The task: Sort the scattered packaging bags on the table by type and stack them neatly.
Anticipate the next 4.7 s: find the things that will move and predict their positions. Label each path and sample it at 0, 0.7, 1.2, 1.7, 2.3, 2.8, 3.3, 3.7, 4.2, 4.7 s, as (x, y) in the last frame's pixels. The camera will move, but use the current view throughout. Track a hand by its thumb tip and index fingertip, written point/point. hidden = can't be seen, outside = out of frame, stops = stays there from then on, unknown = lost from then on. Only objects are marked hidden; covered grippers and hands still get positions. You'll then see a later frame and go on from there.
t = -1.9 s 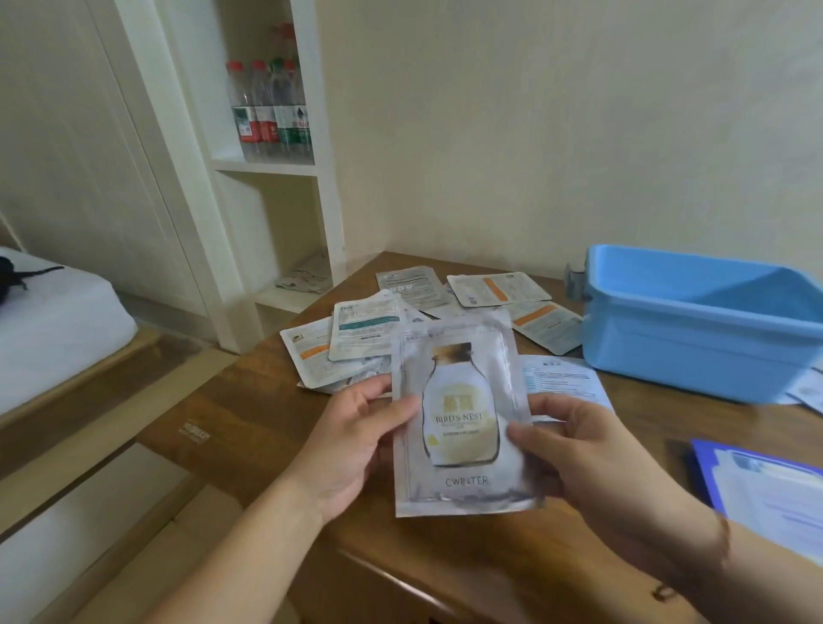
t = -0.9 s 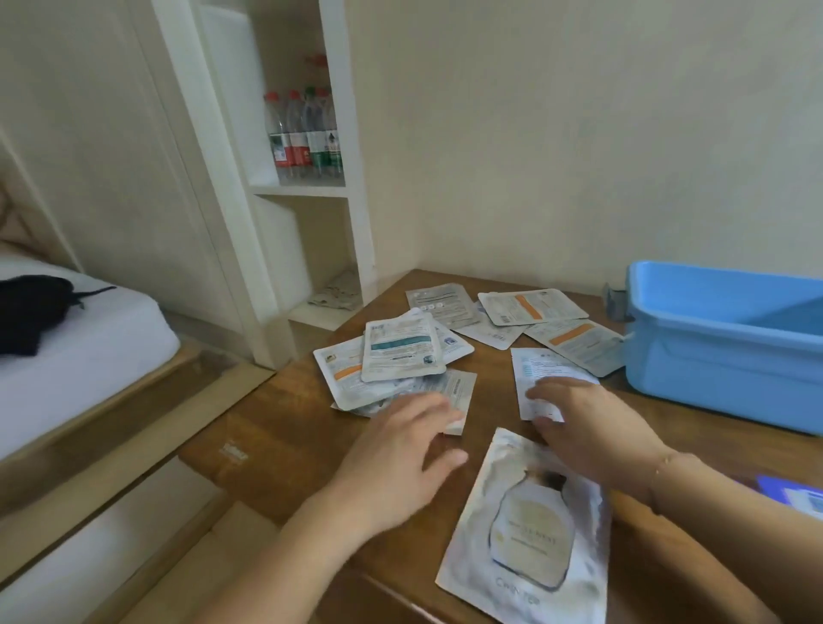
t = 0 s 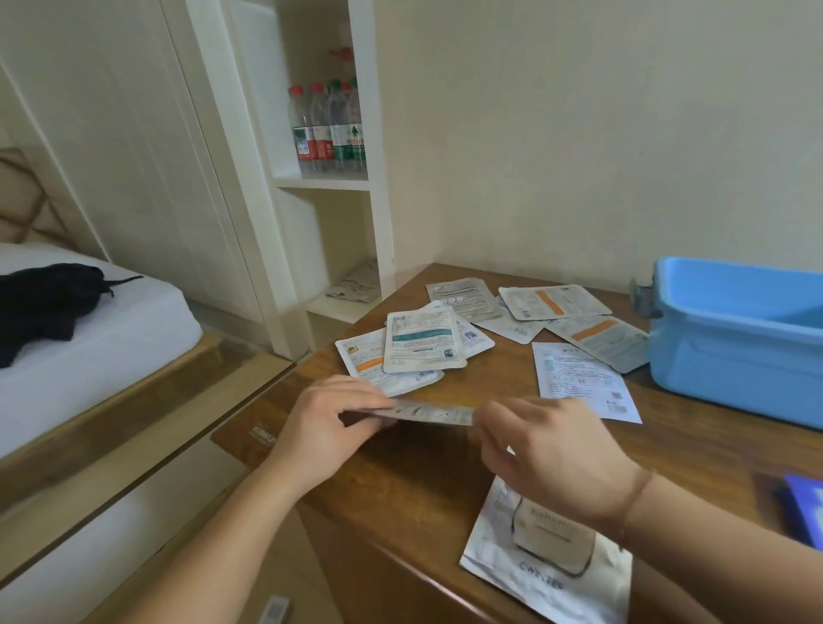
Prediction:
silver bird's nest mask packet: (422, 413) (508, 427) (541, 388) (555, 461) (553, 528) (571, 526) (581, 519) stops
orange illustrated mask packet: (373, 363) (373, 363) (373, 363) (373, 363) (373, 363) (373, 363) (373, 363) (376, 365) (357, 439) (372, 408)
left hand: (388, 419)/(399, 400) (474, 416)/(487, 393) (414, 334)/(468, 354) (518, 464)/(526, 450) (533, 514)/(511, 457) (586, 615)/(543, 477) (589, 613)/(552, 497) (409, 402)/(390, 368) (377, 551)/(374, 463) (362, 469)/(373, 469)
right hand: (488, 432)/(495, 439) (548, 374)/(533, 377) (588, 372)/(561, 370) (609, 417)/(590, 383) (594, 490)/(588, 439) (572, 490)/(564, 431) (581, 493)/(562, 438) (513, 427)/(510, 387) (351, 569)/(364, 480) (437, 387)/(427, 398)

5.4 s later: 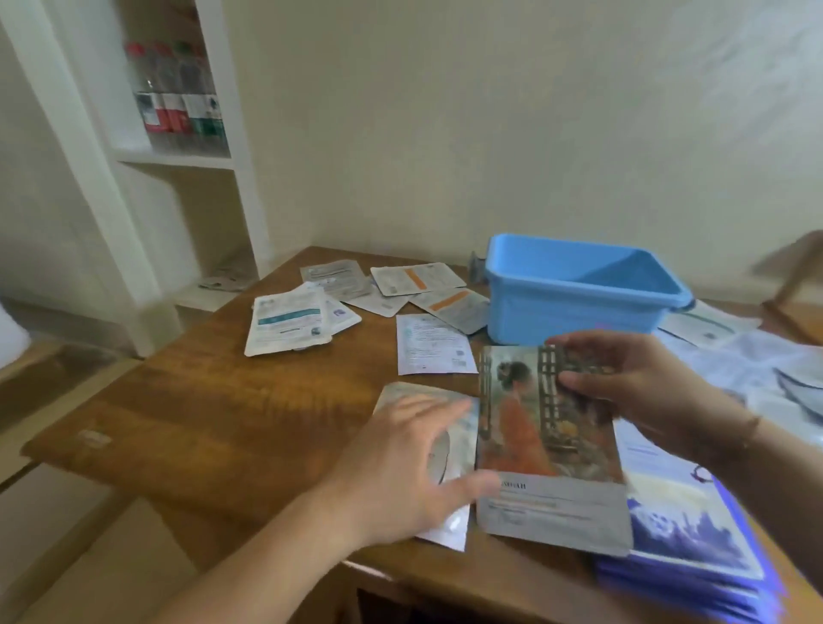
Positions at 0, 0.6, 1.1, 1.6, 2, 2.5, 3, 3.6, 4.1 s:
silver bird's nest mask packet: (431, 457) (404, 442) (401, 446) (404, 441) (410, 443) (424, 442) (426, 453) stops
orange illustrated mask packet: (550, 444) (525, 472) (512, 466) (516, 467) (556, 469) stops
green illustrated mask packet: (288, 320) (288, 320) (288, 320) (288, 320) (288, 320) (288, 320) (288, 320) (281, 330) (262, 332)
left hand: (503, 475)/(485, 394) (454, 521)/(456, 430) (439, 534)/(436, 406) (444, 521)/(441, 413) (458, 530)/(456, 415) (479, 531)/(477, 424) (398, 402)/(389, 343) (290, 363)/(285, 332) (251, 361)/(250, 336)
right hand: (560, 382)/(546, 353) (512, 404)/(513, 385) (486, 444)/(479, 389) (496, 491)/(481, 417) (563, 503)/(542, 424) (591, 515)/(578, 455) (540, 412)/(534, 379) (317, 359)/(302, 334) (289, 313)/(284, 319)

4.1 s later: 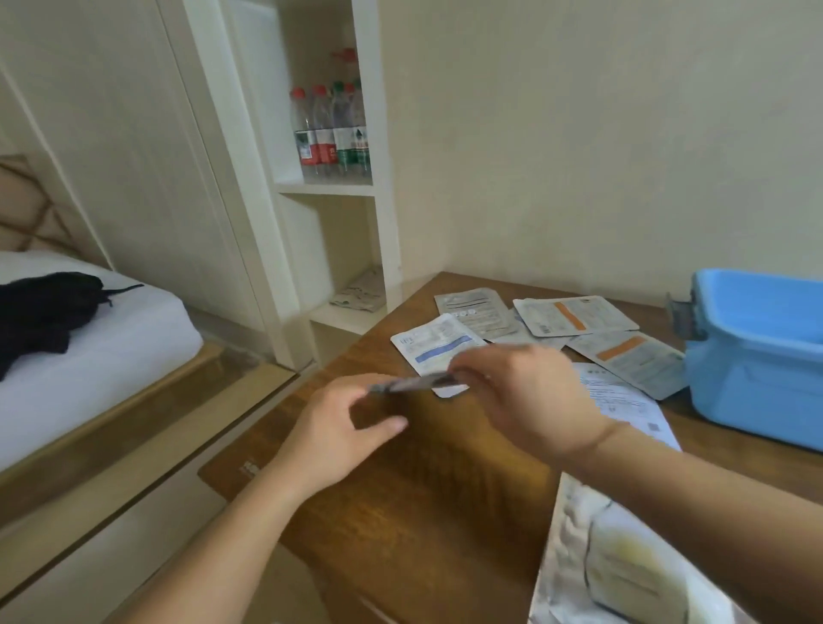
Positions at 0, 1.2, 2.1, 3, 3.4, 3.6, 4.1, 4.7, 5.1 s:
green illustrated mask packet: (419, 382) outside outside outside stops
blue illustrated mask packet: (438, 349) (438, 349) (438, 349) (438, 349) (444, 368) (428, 438) (405, 542) (442, 429) (676, 527)
left hand: (407, 414)/(405, 384) outside outside/(796, 610) (644, 513)/(610, 416) (491, 451)/(468, 393) (471, 615)/(450, 470) (358, 611)/(376, 492) (408, 491)/(417, 465) outside/(667, 567)
right hand: (457, 368)/(449, 373) outside outside/(799, 495) outside/(717, 494) (537, 479)/(522, 407) (465, 562)/(445, 453) outside (434, 348)/(441, 346) (713, 433)/(689, 413)

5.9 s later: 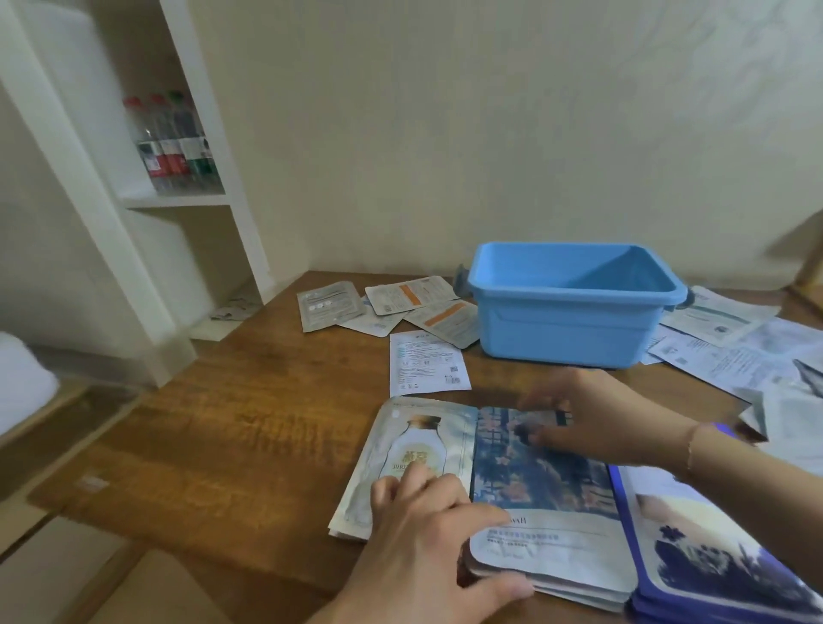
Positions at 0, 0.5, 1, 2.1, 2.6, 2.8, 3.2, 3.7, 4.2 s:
blue illustrated mask packet: (547, 495) (510, 447) stops
white packet with teal label: (427, 362) (417, 360) (280, 400) (251, 399) (296, 457) (307, 460) (309, 464) (303, 439) (303, 439)
silver bird's nest mask packet: (331, 305) (331, 305) (331, 305) (331, 305) (331, 305) (331, 305) (331, 305) (330, 304) (326, 326)
left hand: (539, 574)/(517, 486) (397, 370)/(405, 358) (225, 411)/(260, 393) (226, 415)/(224, 398) (278, 417)/(265, 382) (288, 424)/(266, 374) (313, 440)/(303, 405) (316, 326)/(312, 311) (310, 354)/(312, 358)
right hand: (524, 435)/(514, 410) (429, 372)/(441, 391) (242, 444)/(274, 420) (281, 371)/(289, 361) (331, 419)/(325, 383) (339, 422)/(332, 394) (316, 447)/(327, 419) (327, 368)/(335, 354) (339, 357)/(323, 310)

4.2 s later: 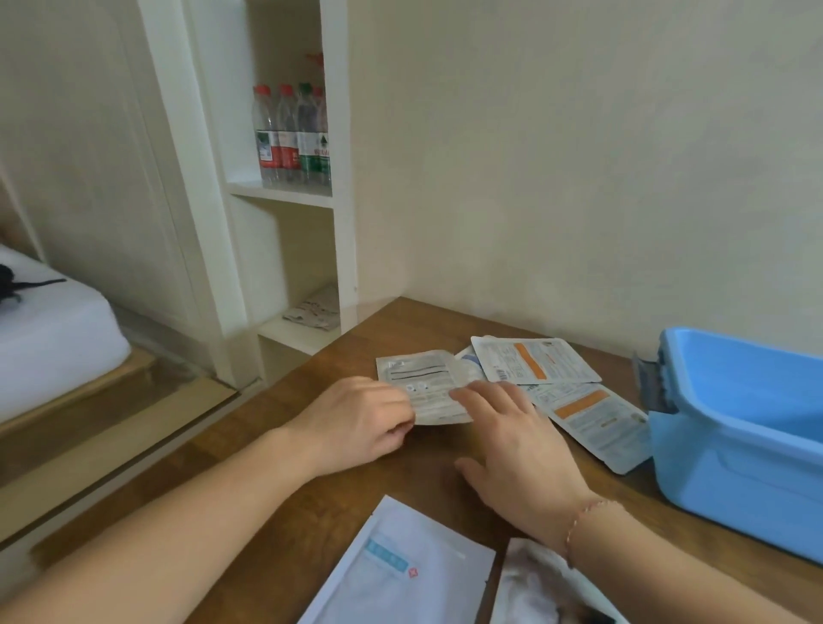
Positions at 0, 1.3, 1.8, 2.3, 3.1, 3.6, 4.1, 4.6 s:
silver bird's nest mask packet: (427, 385) outside outside (487, 539) stops
left hand: (407, 426)/(406, 430) outside unknown
right hand: (450, 449)/(440, 377) (602, 593)/(593, 543) outside/(566, 591) outside unknown

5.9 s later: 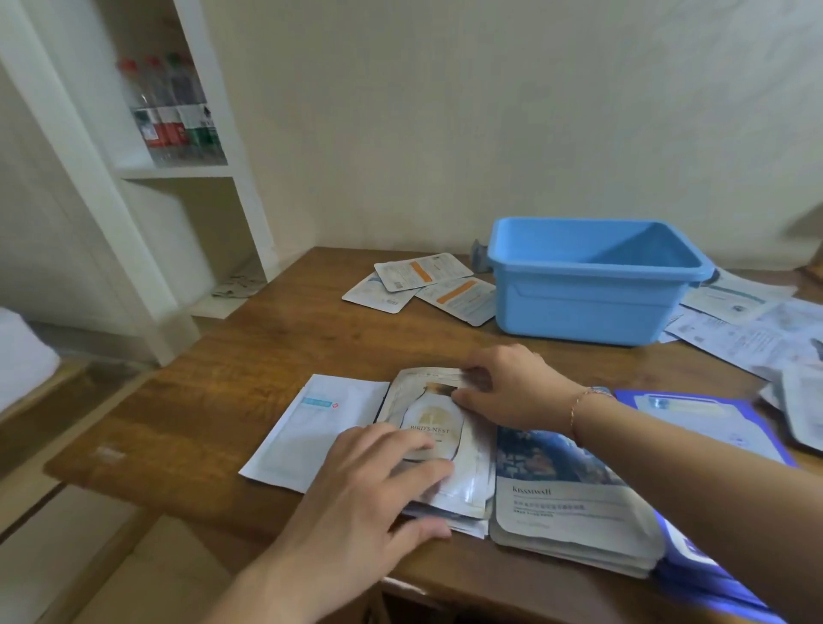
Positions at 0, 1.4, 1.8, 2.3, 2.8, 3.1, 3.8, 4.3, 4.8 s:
silver bird's nest mask packet: (435, 435) hidden hidden hidden (419, 392) (419, 392) hidden hidden hidden
silver bird's nest mask packet: hidden outside outside outside outside (742, 392) (421, 432) (430, 431) (432, 438)
left hand: (451, 533)/(448, 473) outside outside outside outside (710, 380)/(715, 379) (391, 438)/(390, 400) (433, 496)/(404, 397) (437, 519)/(404, 405)
right hand: (448, 390)/(461, 380) outside outside outside outside outside/(821, 344) (447, 401)/(454, 360) (455, 392)/(460, 360) (456, 405)/(461, 362)

